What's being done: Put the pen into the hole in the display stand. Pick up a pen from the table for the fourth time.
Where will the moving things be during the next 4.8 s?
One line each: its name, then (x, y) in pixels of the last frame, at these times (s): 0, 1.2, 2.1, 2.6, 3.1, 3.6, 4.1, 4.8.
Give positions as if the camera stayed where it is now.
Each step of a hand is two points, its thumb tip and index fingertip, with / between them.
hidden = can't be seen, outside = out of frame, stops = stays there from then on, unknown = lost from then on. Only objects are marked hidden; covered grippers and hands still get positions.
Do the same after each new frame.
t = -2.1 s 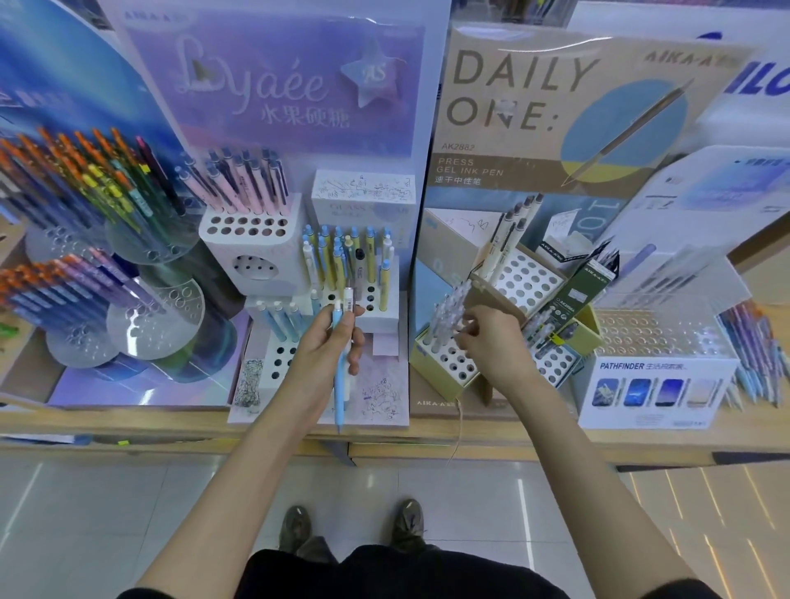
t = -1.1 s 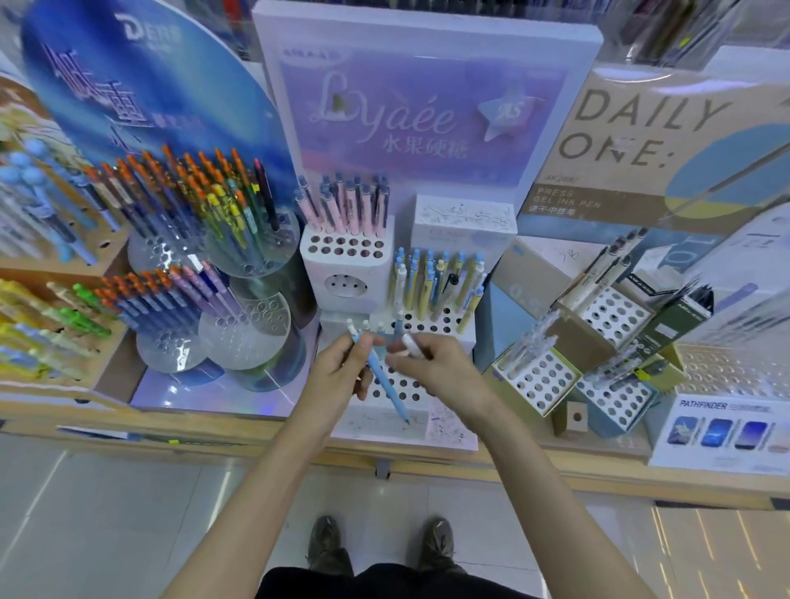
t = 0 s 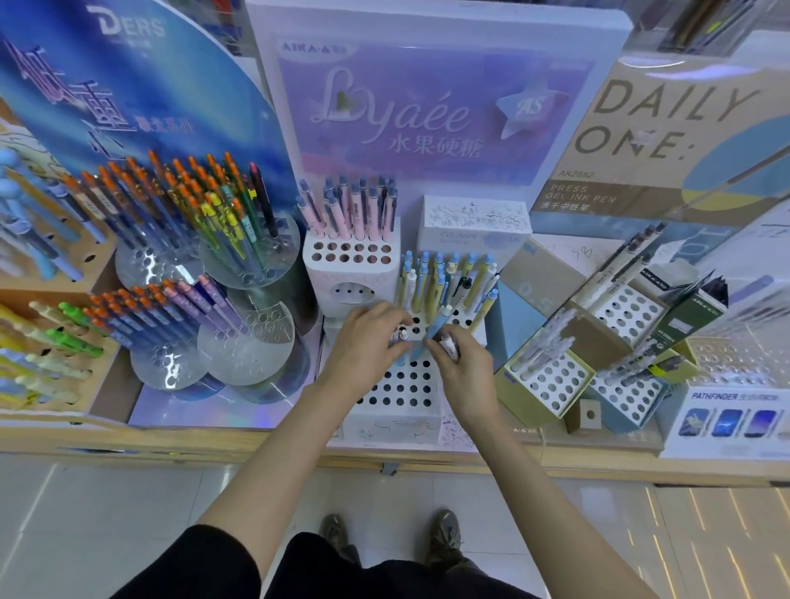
white gel pen: (449, 348) (478, 358) (708, 289) (641, 280) (631, 272) (626, 268) (631, 271) (637, 272)
left hand: (410, 335)/(407, 316) (429, 332)/(428, 317) (624, 327)/(605, 297) (571, 324)/(554, 299) (578, 328)/(552, 298) (614, 287)/(613, 281) (612, 287)/(615, 292) (634, 282)/(604, 281)
right hand: (428, 339)/(432, 343) (465, 350)/(457, 363) (731, 265)/(718, 270) (649, 267)/(639, 264) (629, 262)/(625, 256) (624, 262)/(622, 266) (629, 270)/(623, 267) (652, 281)/(642, 268)

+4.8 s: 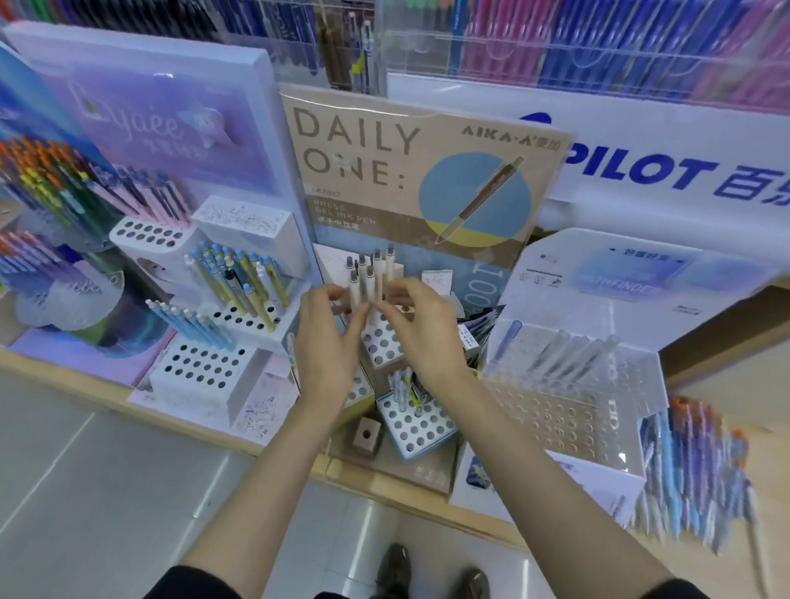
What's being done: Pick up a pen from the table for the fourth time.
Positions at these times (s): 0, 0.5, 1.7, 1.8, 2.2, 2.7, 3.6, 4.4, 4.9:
bunch of assorted pens: hidden (701, 469) (652, 455) (651, 455) (657, 453) (653, 450) (691, 457) (680, 458) (653, 453)
white gel pen: (754, 534) hidden (743, 482) (744, 480) (751, 468) (776, 468) hidden hidden hidden
orange-capped blue pen: hidden hidden hidden hidden hidden (764, 454) (783, 482) (752, 491) (763, 458)
orange-capped labeled pen: hidden hidden hidden hidden hidden (643, 399) (676, 404) (665, 408) (637, 406)
left hand: (365, 299)/(346, 295) (689, 469)/(688, 443) (705, 451)/(606, 403) (704, 449)/(607, 406) (690, 438)/(631, 407) (676, 439)/(648, 421) (720, 446)/(701, 426) (696, 449)/(699, 431) (667, 444)/(639, 424)
right hand: (379, 300)/(383, 288) (782, 493)/(780, 479) (719, 456)/(723, 458) (716, 453)/(719, 455) (724, 451)/(726, 449) (748, 454)/(749, 452) (782, 483)/(788, 509) (746, 513)/(755, 522) (759, 453)/(760, 469)

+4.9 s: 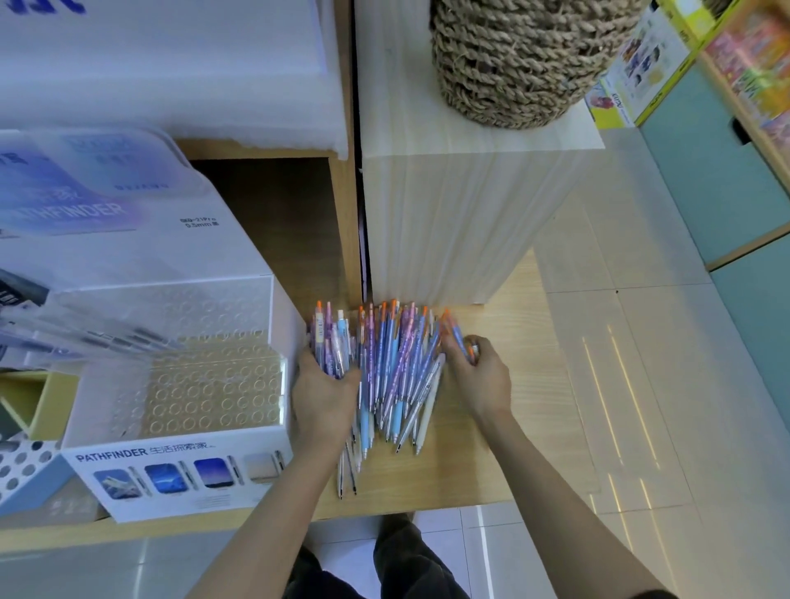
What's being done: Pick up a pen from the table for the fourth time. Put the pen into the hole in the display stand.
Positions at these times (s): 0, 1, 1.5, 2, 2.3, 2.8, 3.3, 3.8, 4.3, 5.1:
bunch of assorted pens: (339, 377) (338, 379) (337, 380) (320, 382) (227, 409) outside outside outside outside outside
white gel pen: hidden hidden (476, 353) (446, 336) (318, 341) outside outside outside outside outside
orange-capped blue pen: (458, 338) (462, 342) (472, 402) (446, 356) (335, 379) outside outside outside outside outside
orange-capped labeled pen: (320, 331) (321, 336) (313, 334) (285, 320) (168, 341) outside outside outside outside outside
left hand: (353, 362)/(329, 349) (356, 365)/(333, 354) (356, 362)/(330, 348) (345, 355)/(323, 333) (253, 372)/(240, 362) outside outside outside outside outside
right hand: (448, 337)/(462, 348) (470, 358)/(470, 363) (465, 347)/(464, 371) (455, 304)/(436, 295) (304, 324)/(276, 342) outside outside outside outside outside

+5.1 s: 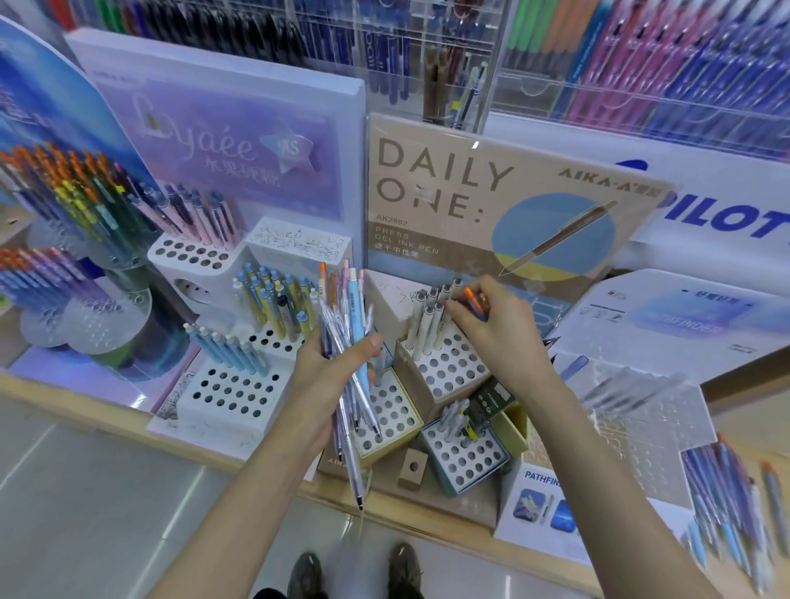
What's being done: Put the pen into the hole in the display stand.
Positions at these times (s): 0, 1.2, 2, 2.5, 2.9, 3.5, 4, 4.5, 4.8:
bunch of assorted pens: (348, 353) (327, 364) (200, 385) (4, 400) outside outside outside outside outside
orange-capped blue pen: (476, 305) (479, 301) (290, 337) (40, 295) (10, 261) outside outside outside outside
orange-capped labeled pen: (323, 289) (299, 295) (172, 307) outside outside outside outside outside outside
left hand: (377, 338)/(362, 320) (358, 346)/(341, 323) (241, 365)/(226, 335) (58, 394)/(34, 357) outside outside outside outside outside
right hand: (447, 299)/(459, 303) (453, 300)/(453, 304) (228, 297)/(242, 307) outside outside outside outside outside outside

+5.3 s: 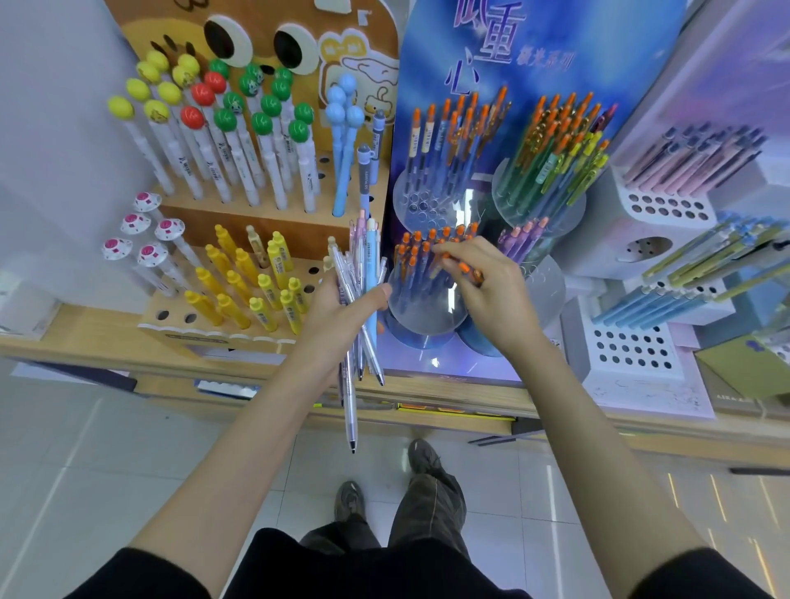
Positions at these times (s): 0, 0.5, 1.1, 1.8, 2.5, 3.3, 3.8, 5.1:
bunch of assorted pens: (358, 304) (355, 306) (360, 298) (358, 298) (358, 297) (354, 302) (366, 318) (469, 308)
orange-capped blue pen: (468, 272) (447, 270) (478, 271) (453, 264) (448, 270) (431, 273) hidden hidden
purple pen: hidden hidden hidden hidden hidden hidden (400, 265) (568, 249)
purple pen: hidden hidden hidden hidden hidden hidden (370, 245) (463, 238)
left hand: (385, 282)/(374, 266) (384, 282)/(371, 266) (390, 274)/(377, 254) (387, 276)/(374, 256) (387, 275)/(376, 259) (382, 277)/(378, 272) (398, 302)/(399, 280) (491, 288)/(496, 277)
right hand: (449, 261)/(434, 249) (427, 264)/(420, 253) (470, 247)/(457, 244) (459, 260)/(447, 231) (459, 266)/(447, 239) (442, 258)/(438, 255) (405, 278)/(405, 288) (611, 209)/(612, 215)

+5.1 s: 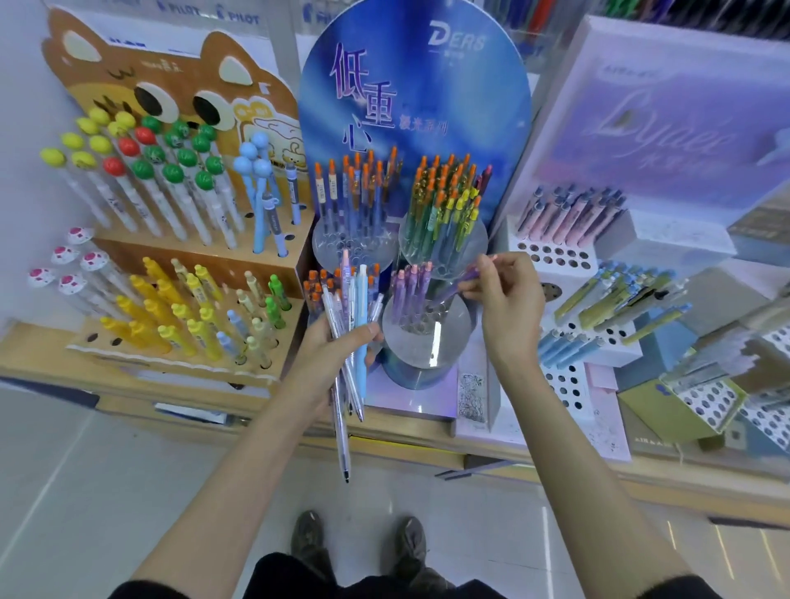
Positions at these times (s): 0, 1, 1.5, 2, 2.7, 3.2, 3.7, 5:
bunch of assorted pens: (349, 343) (351, 323) (352, 327) (365, 346) (362, 365) (357, 363) (352, 358) (348, 345)
purple pen: (451, 291) (439, 291) (435, 283) (436, 283) (439, 282) (439, 282) (439, 282) hidden
purple pen: (346, 279) (351, 258) (358, 256) (393, 290) (496, 263) (468, 283) (461, 284) (445, 288)
left hand: (374, 326)/(375, 315) (380, 309)/(381, 305) (384, 311)/(381, 300) (405, 336)/(400, 336) (403, 348)/(398, 340) (389, 343)/(387, 336) (384, 333)/(382, 330) (379, 317)/(380, 319)
right hand: (485, 257)/(483, 263) (442, 272)/(454, 276) (440, 274)/(443, 277) (405, 261)/(402, 278) (542, 233)/(520, 225) (499, 263)/(481, 259) (496, 260)/(477, 256) (449, 252)/(455, 245)

